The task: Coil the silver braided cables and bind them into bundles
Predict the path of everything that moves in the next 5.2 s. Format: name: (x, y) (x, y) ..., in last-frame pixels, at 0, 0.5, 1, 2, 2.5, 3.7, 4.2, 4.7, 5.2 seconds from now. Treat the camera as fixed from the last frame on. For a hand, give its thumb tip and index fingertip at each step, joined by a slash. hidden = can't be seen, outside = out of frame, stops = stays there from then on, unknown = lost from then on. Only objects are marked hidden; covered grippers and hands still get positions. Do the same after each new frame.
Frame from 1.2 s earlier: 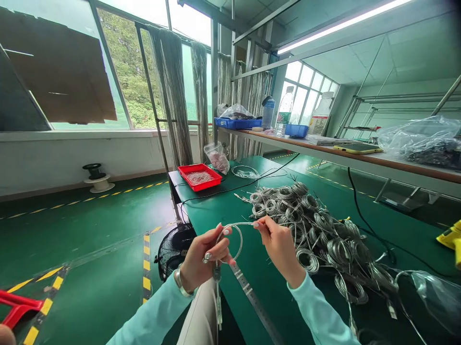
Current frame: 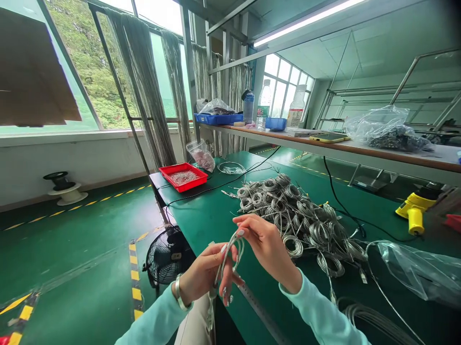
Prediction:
silver braided cable: (230, 254) (234, 254) (229, 248) (189, 246) (231, 249) (189, 237) (235, 260) (237, 272) (226, 261)
left hand: (227, 247)/(234, 259) (231, 249)/(231, 265) (221, 240)/(221, 254) (180, 242)/(180, 244) (225, 258)/(231, 265) (183, 232)/(183, 232) (227, 254)/(233, 263) (228, 255)/(228, 272) (211, 250)/(205, 260)
right hand: (239, 227)/(238, 238) (244, 221)/(244, 233) (249, 221)/(248, 232) (280, 300)/(275, 298) (248, 311)/(256, 333) (274, 275)/(263, 275) (247, 229)/(240, 245) (251, 217)/(247, 230) (249, 224)/(246, 231)

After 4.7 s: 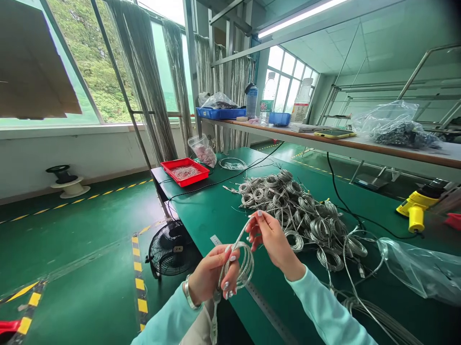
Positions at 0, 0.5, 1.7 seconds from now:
silver braided cable: (240, 263) (229, 253) (231, 255)
left hand: (231, 247)/(231, 263) (215, 242)/(209, 251) (218, 246)/(225, 250)
right hand: (255, 211)/(250, 223) (251, 217)/(249, 224) (232, 231)/(239, 234)

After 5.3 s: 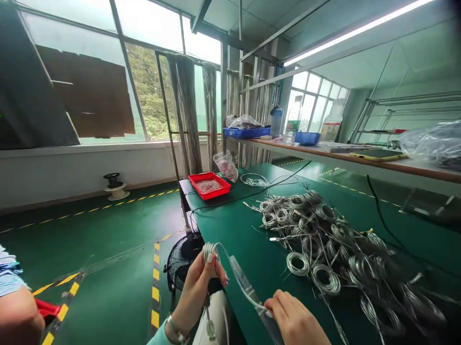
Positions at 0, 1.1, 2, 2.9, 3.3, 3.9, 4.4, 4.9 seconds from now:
silver braided cable: (213, 257) (279, 304) (236, 262) (279, 297) (275, 294) (272, 294) (228, 257) (268, 293)
left hand: (217, 254)/(221, 268) (275, 299)/(274, 315) (242, 262)/(243, 269) (266, 273)/(272, 287) (265, 274)/(270, 290) (261, 279)/(263, 300) (222, 244)/(222, 251) (271, 290)/(271, 308)

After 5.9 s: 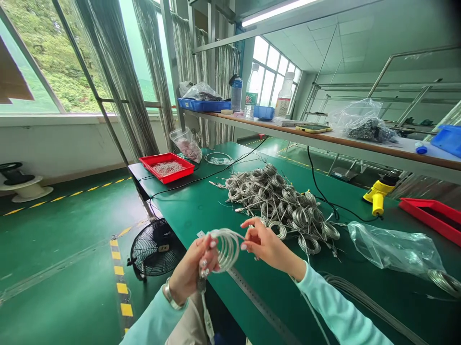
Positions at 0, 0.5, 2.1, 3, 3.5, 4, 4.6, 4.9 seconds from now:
silver braided cable: (223, 249) (209, 235) (261, 236) (285, 245) (256, 233) (227, 220) (220, 249) (231, 254)
left hand: (209, 234)/(211, 248) (213, 226)/(212, 234) (268, 243)/(261, 245) unknown
right hand: (242, 246)/(243, 235) (263, 266)/(260, 276) (274, 218)/(274, 201) (309, 249)/(305, 233) unknown

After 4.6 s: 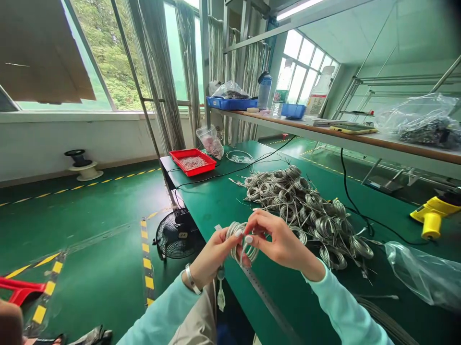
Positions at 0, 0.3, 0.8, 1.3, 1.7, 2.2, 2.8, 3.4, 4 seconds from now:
silver braided cable: (241, 241) (251, 248) (233, 231) (232, 231) (250, 241) (230, 229) (242, 235) (248, 241) (240, 238)
left hand: (244, 232)/(245, 242) (247, 232)/(246, 246) (219, 218)/(219, 231) (239, 226)/(238, 238) (250, 228)/(248, 243) (229, 217)/(229, 232) (253, 237)/(245, 251) (245, 233)/(243, 245) (230, 228)/(228, 238)
right hand: (244, 237)/(246, 236) (247, 230)/(253, 232) (271, 238)/(273, 231) (257, 256)/(260, 261) (252, 226)/(257, 228) (274, 240)/(273, 238) (263, 261)/(249, 264) (268, 232)/(267, 226) (278, 233)/(275, 229)

